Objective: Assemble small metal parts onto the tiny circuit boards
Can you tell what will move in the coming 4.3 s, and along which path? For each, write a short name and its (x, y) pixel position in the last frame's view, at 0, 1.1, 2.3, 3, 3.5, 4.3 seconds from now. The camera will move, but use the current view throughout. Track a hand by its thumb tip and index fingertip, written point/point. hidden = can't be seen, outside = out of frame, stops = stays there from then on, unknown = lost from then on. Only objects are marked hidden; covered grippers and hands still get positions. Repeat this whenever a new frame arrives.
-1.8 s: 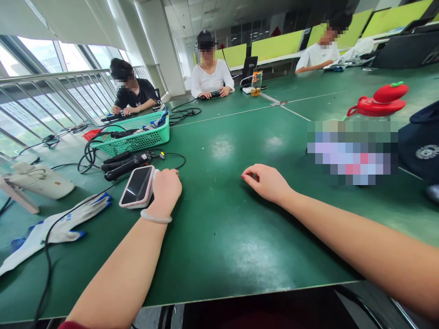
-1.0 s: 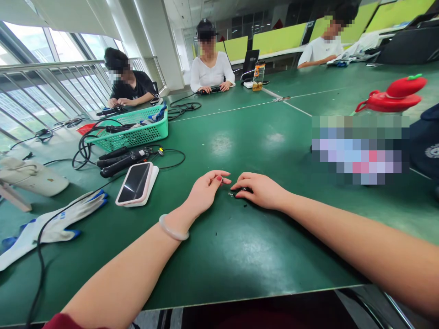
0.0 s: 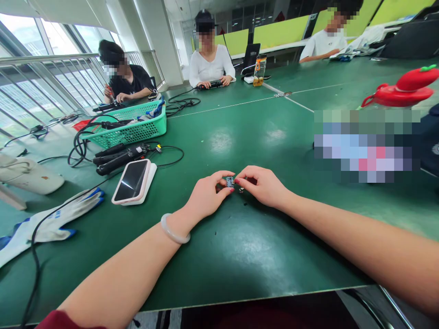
left hand: (232, 190)/(234, 177) (232, 189)/(236, 177) (228, 186)/(230, 175) (228, 184)/(227, 175) (229, 185)/(228, 175) (232, 195)/(228, 187)
right hand: (236, 180)/(235, 185) (237, 180)/(235, 185) (244, 185)/(243, 189) (241, 191)/(241, 194) (243, 192)/(240, 194) (242, 187)/(244, 191)

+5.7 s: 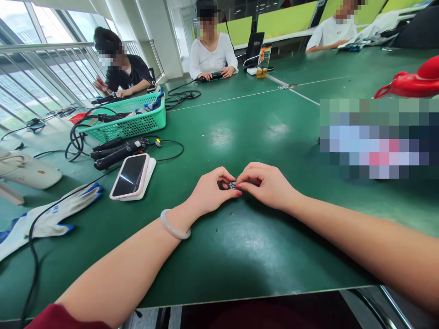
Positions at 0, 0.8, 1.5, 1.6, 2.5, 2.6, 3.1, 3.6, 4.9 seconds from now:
right hand: (239, 183)/(237, 187) (243, 191)/(241, 194) (243, 181)/(240, 184) (244, 182)/(241, 185) (247, 181)/(248, 187) (247, 180)/(247, 186) (245, 179)/(243, 185) (250, 182)/(245, 183) (239, 184)/(239, 181)

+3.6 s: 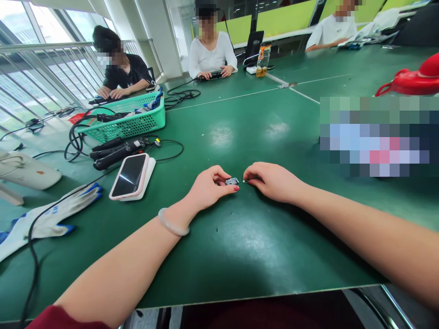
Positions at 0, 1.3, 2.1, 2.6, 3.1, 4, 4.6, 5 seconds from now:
tiny blue circuit board: (232, 182) (231, 180) hidden hidden hidden (227, 171) stops
left hand: (239, 189)/(228, 181) (238, 187)/(230, 179) (176, 169)/(182, 165) (172, 170)/(178, 166) (173, 166)/(177, 163) (229, 171)/(233, 165) (226, 172)/(231, 167) (225, 174)/(229, 165)
right hand: (249, 181)/(245, 183) (238, 184)/(238, 180) (248, 165)/(257, 175) (250, 164)/(257, 174) (249, 165)/(257, 176) (238, 183)/(233, 178) (243, 169)/(241, 176) (245, 177)/(243, 174)

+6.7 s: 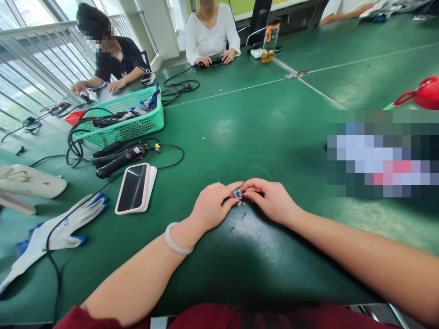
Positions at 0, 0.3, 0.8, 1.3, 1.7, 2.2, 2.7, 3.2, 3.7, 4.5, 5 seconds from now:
tiny blue circuit board: (237, 194) (237, 194) (238, 197) (239, 196) (237, 196) (233, 191) (229, 188) (230, 189) (233, 192) stops
left hand: (238, 200)/(243, 184) (238, 200)/(242, 182) (238, 203)/(245, 186) (239, 203)/(245, 185) (236, 202)/(246, 189) (232, 194)/(238, 188) (231, 192)/(232, 184) (234, 193)/(232, 185) (234, 196)/(234, 187) stops
right hand: (244, 192)/(242, 194) (244, 193)/(241, 194) (244, 198)/(239, 190) (245, 198)/(237, 183) (246, 196)/(237, 174) (245, 195)/(235, 177) (245, 203)/(244, 202) (239, 201)/(240, 204) (247, 192)/(247, 199) (247, 199)/(239, 202) (245, 203)/(243, 204)

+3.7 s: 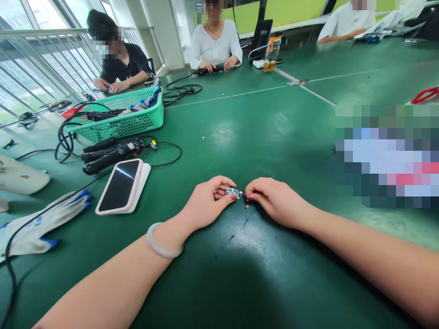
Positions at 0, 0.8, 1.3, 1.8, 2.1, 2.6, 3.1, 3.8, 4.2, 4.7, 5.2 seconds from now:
tiny blue circuit board: (233, 193) (234, 193) (234, 193) (234, 194) (234, 194) (234, 194) (235, 198) (236, 201) (237, 203) (235, 194) (231, 188)
left hand: (235, 198)/(235, 187) (236, 197)/(237, 189) (236, 197)/(236, 189) (236, 198)/(237, 189) (236, 198)/(236, 189) (237, 197)/(237, 189) (242, 208)/(238, 198) unknown
right hand: (250, 194)/(249, 202) (249, 201)/(240, 205) (248, 206)/(244, 207) (245, 204)/(246, 208) (247, 201)/(245, 208) (244, 203)/(245, 209) (245, 196)/(243, 203) (243, 201)/(241, 207) (242, 199)/(241, 205) (245, 196)/(245, 201) (237, 205)/(238, 209)

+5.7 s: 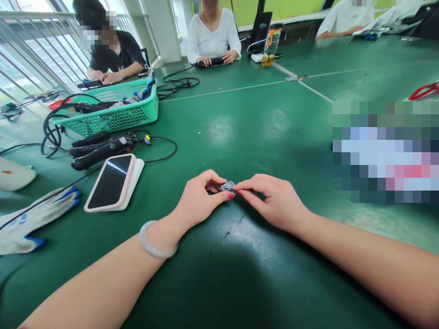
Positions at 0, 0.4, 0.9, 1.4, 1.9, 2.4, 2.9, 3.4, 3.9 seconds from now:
tiny blue circuit board: (228, 186) (231, 192) (231, 194) (228, 185) (229, 187) (230, 188) (232, 192) (233, 195) (233, 197)
left hand: (235, 195)/(225, 187) (240, 205)/(227, 193) (238, 207)/(227, 193) (236, 194)/(224, 185) (237, 195)/(225, 186) (238, 197)/(226, 189) (239, 202)/(230, 192) (240, 205)/(231, 194) (242, 208)/(230, 197)
right hand: (240, 192)/(232, 192) (243, 192)/(234, 194) (242, 194)/(234, 195) (239, 194)/(235, 191) (240, 190)/(240, 196) (240, 190)/(241, 195) (248, 193)/(246, 194) (249, 191)/(247, 196) (243, 192)/(241, 198)

